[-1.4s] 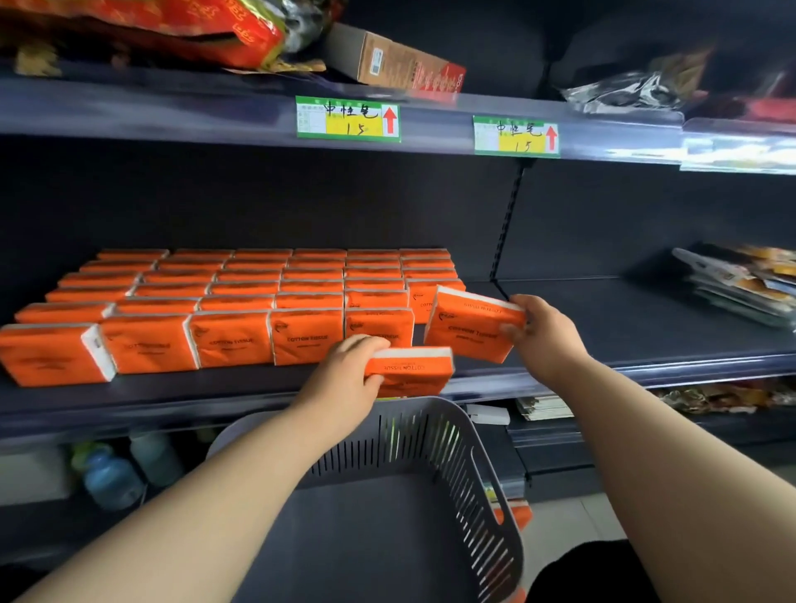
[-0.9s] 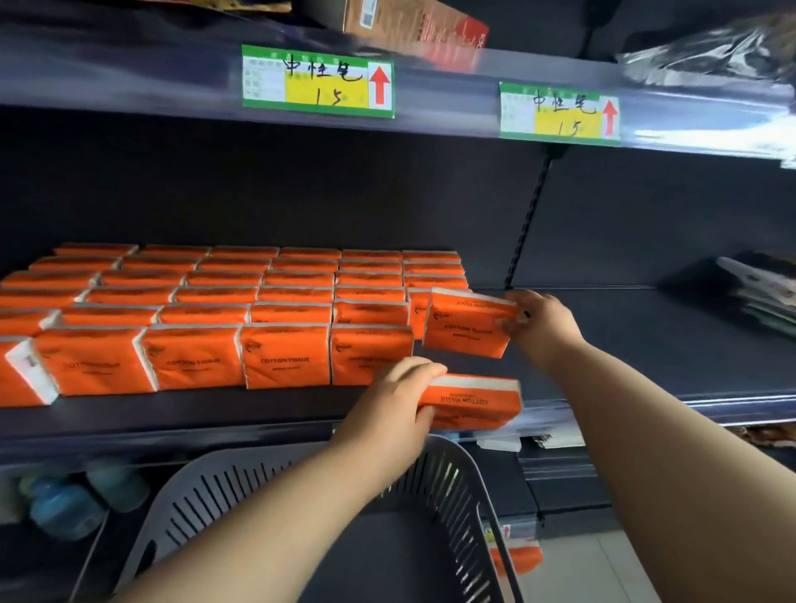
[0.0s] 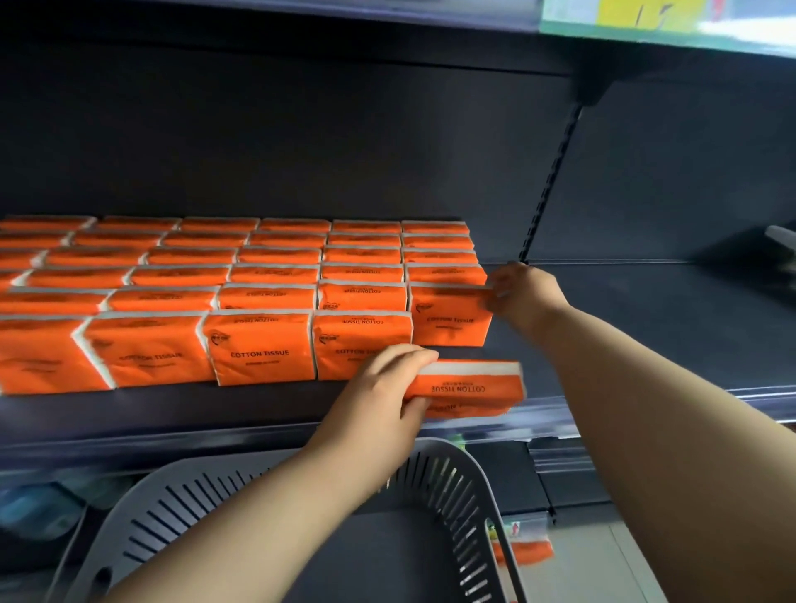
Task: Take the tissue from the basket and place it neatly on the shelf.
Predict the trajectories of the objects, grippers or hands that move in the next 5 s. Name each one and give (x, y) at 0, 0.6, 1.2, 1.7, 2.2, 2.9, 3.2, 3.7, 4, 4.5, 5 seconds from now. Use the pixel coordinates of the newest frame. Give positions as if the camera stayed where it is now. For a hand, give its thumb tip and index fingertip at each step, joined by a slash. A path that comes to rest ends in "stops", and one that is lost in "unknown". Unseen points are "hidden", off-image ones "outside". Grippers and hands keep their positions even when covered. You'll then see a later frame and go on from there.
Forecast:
orange tissue pack: (450, 316) (461, 299) stops
orange tissue pack: (464, 388) (489, 336) (464, 345) (457, 340) (455, 351) stops
orange tissue pack: (525, 551) (525, 551) (525, 551) (525, 551) (525, 551) (525, 551) (525, 551) (525, 551) (517, 553) (522, 572) (576, 564)
left hand: (425, 392)/(440, 347) (464, 318)/(470, 287) (450, 330)/(452, 297) (434, 333)/(439, 282) (488, 411)/(496, 344) (599, 545)/(595, 500) (565, 581)/(562, 552) (501, 601)/(488, 581) outside/(475, 586) outside (577, 590)/(574, 572)
right hand: (483, 299)/(490, 279) (524, 285)/(510, 287) (518, 300)/(505, 309) (511, 300)/(506, 299) (542, 355)/(544, 319) (612, 540)/(607, 508) (607, 568)/(600, 536) (563, 578)/(543, 539) (553, 555)/(534, 523) (553, 566)/(541, 543) (608, 563)/(603, 555)

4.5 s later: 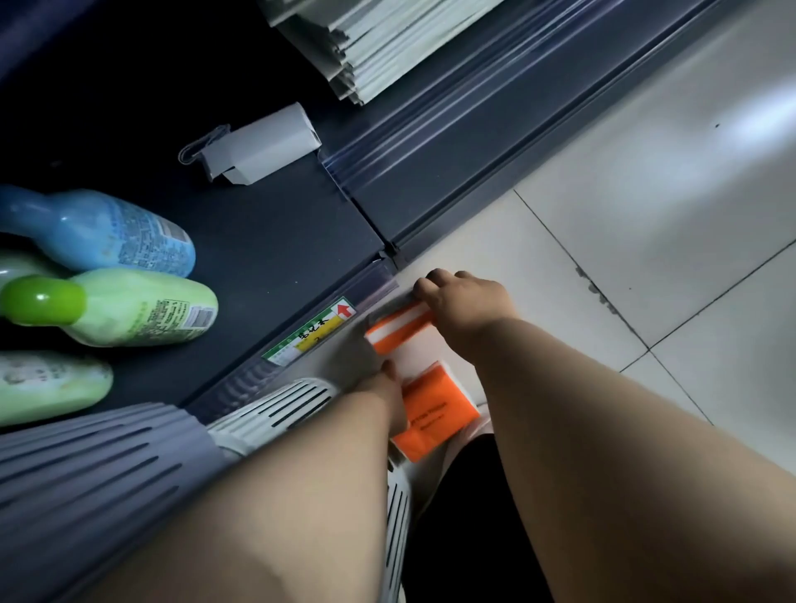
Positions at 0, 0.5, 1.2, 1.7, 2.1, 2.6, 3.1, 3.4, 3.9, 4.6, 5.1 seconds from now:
orange tissue pack: (400, 326) (448, 299) hidden hidden hidden hidden hidden hidden hidden hidden hidden
orange tissue pack: (432, 410) (454, 386) hidden hidden hidden hidden hidden hidden hidden hidden hidden
left hand: (401, 404)/(399, 363) (439, 357)/(441, 321) unknown
right hand: (434, 301)/(416, 277) (488, 278)/(487, 261) unknown

